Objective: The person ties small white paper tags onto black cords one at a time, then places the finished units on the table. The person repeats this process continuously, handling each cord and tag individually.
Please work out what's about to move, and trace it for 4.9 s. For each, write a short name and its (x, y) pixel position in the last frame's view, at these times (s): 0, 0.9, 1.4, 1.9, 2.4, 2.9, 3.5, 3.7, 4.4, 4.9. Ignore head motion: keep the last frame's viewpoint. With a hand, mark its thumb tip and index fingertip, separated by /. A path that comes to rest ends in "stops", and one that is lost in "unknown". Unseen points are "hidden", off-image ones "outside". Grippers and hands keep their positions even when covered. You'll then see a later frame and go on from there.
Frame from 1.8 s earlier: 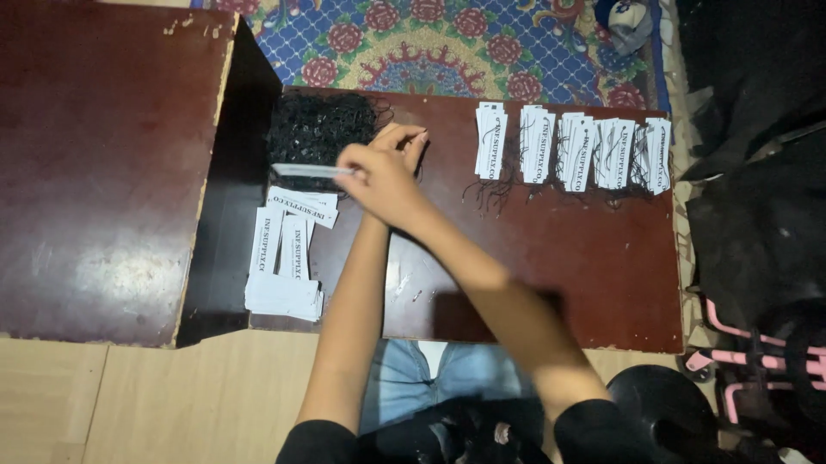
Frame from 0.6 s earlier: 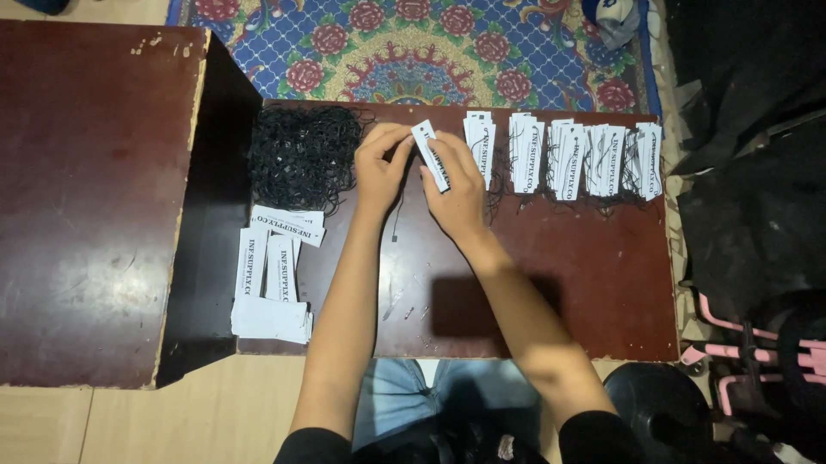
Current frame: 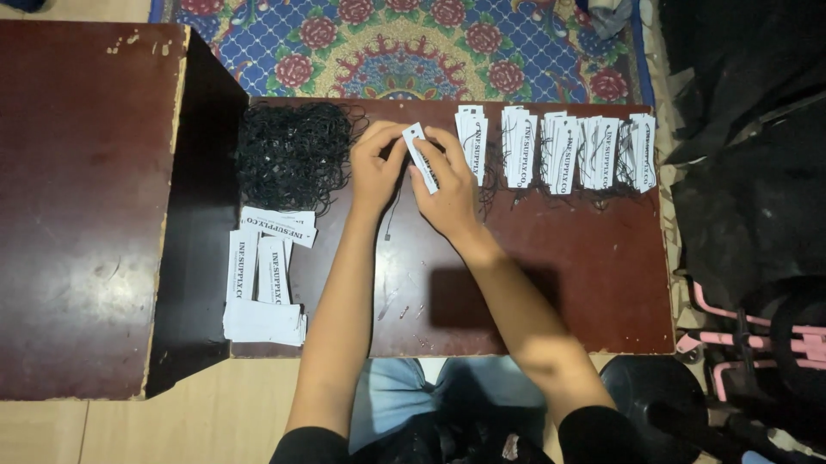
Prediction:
white paper tag: (422, 157) (429, 155) (423, 160) (405, 148) (419, 153) (421, 147) (394, 131) (388, 130) (423, 145) (608, 209)
black cord: (392, 209) (391, 216) (396, 188) (389, 141) (408, 141) (417, 139) (392, 150) (392, 155) (410, 148) (605, 232)
left hand: (410, 135)/(417, 129) (422, 151)/(431, 144) (407, 133)/(413, 137) (387, 121)/(390, 123) (412, 131)/(411, 131) (421, 139)/(420, 140) (386, 120)/(388, 129) (381, 122)/(384, 129) (379, 128)/(402, 131) (403, 121)/(411, 134)
right hand: (413, 164)/(413, 141) (424, 148)/(425, 148) (423, 163)/(425, 172) (413, 167)/(413, 171) (407, 168)/(423, 167) (415, 163)/(423, 161) (392, 172)/(398, 165) (392, 172)/(400, 167) (413, 156)/(423, 155) (591, 218)/(609, 219)

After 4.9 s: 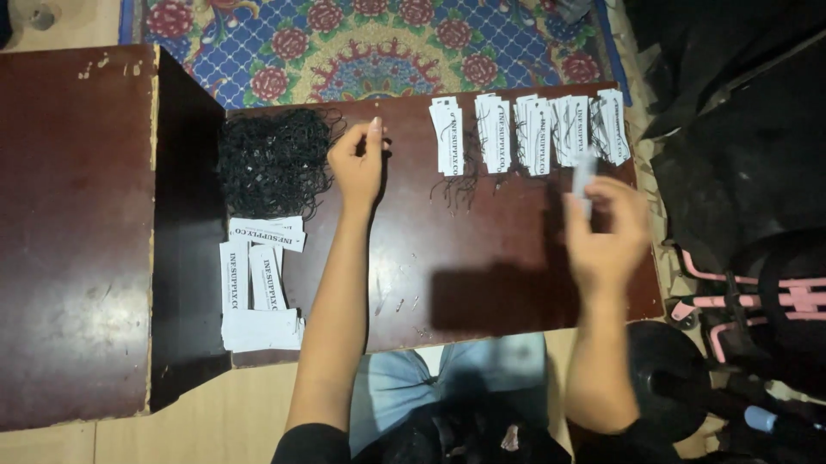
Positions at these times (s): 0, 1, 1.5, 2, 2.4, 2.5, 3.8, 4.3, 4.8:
white paper tag: (583, 184) (599, 129) hidden hidden hidden hidden hidden hidden hidden
black cord: hidden hidden hidden hidden hidden hidden (371, 149) (391, 159) (391, 161)
left hand: (379, 120)/(388, 132) (372, 120)/(381, 131) (378, 123)/(386, 130) (318, 132)/(316, 111) (300, 135)/(298, 118) (303, 132)/(302, 118) (305, 130)/(300, 131) (305, 129)/(295, 127) (360, 132)/(362, 126)
right hand: (569, 194)/(585, 193) (572, 140)/(591, 130) (559, 133)/(581, 125) (370, 181)/(370, 157) (360, 165)/(362, 161) (362, 165)/(366, 165) (419, 134)/(413, 126) (421, 129)/(418, 123) (394, 146)/(396, 130)

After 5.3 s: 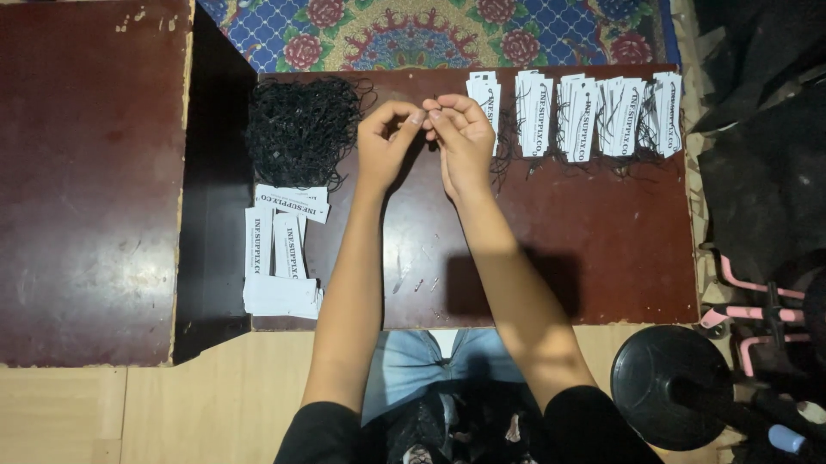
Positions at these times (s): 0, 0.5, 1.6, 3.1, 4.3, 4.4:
white paper tag: (293, 202) (293, 202) (288, 204) (439, 145) (428, 133) (428, 133)
left hand: (422, 111)/(425, 111) (425, 110)/(423, 104) (408, 106)/(414, 105) (416, 105)/(420, 93) (423, 114)/(430, 109) (424, 115)/(430, 110)
right hand: (432, 112)/(441, 100) (429, 115)/(436, 104) (320, 213)/(317, 198) (437, 115)/(448, 89) (431, 114)/(429, 106) (433, 113)/(428, 109)

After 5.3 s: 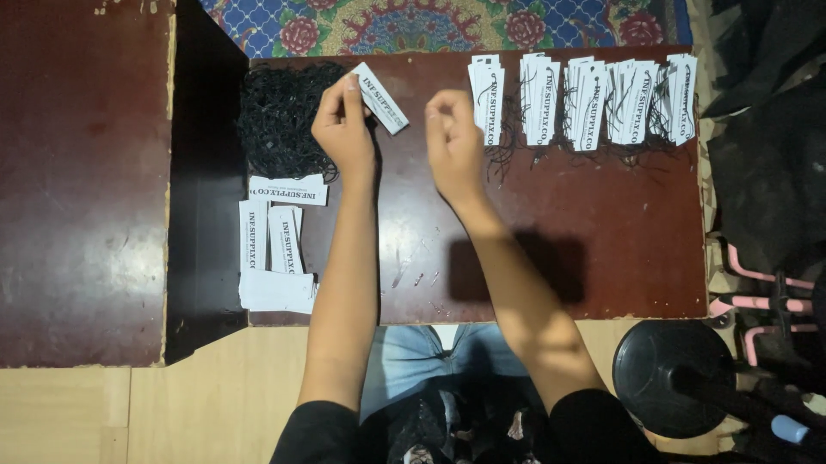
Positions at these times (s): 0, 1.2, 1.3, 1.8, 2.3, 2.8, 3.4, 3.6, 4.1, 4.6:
white paper tag: (379, 99) (437, 93) (441, 90) (424, 86) (419, 86) (443, 81) (642, 97) (644, 105) (642, 102) hidden
black cord: (407, 113) (412, 116) (415, 125) (417, 108) (413, 108) (444, 122) (639, 138) (647, 138) hidden hidden
left hand: (351, 83)/(357, 74) (384, 98)/(406, 92) (387, 97)/(408, 92) (412, 99)/(419, 105) (405, 91)/(410, 91) (396, 87)/(405, 82) (405, 82)/(411, 82) (406, 81)/(412, 83) (404, 80)/(410, 83) (323, 89)/(350, 93)
right hand: (432, 112)/(429, 114) (426, 111)/(433, 108) (428, 111)/(437, 106) (423, 110)/(425, 114) (414, 113)/(419, 118) (438, 106)/(445, 104) (629, 122)/(641, 118) (636, 134)/(650, 129) (630, 130)/(641, 125) (432, 163)/(430, 156)

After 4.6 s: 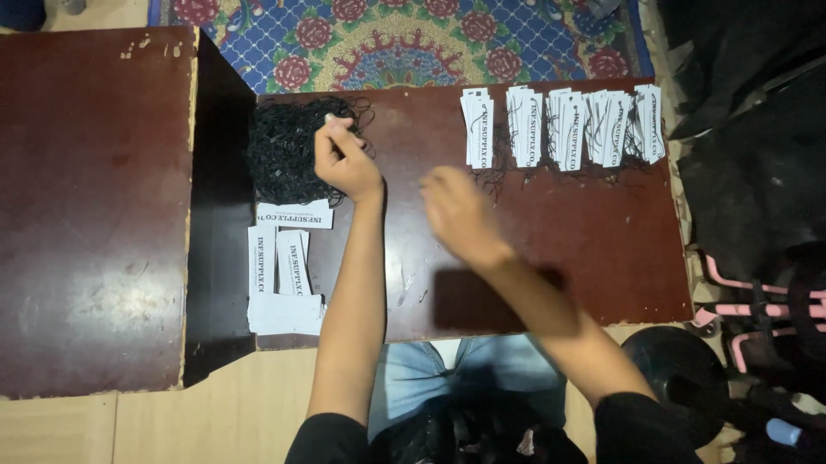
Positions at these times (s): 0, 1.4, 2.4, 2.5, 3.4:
black cord: hidden (404, 130) (394, 136) (387, 137) (381, 136)
left hand: (329, 121)/(354, 124) (390, 117)/(397, 106) (388, 119)/(399, 154) (383, 117)/(396, 147) (371, 114)/(374, 112)
right hand: (431, 185)/(429, 180) (419, 131)/(410, 129) (401, 137)/(399, 125) (396, 143)/(396, 127) (388, 159)/(381, 159)

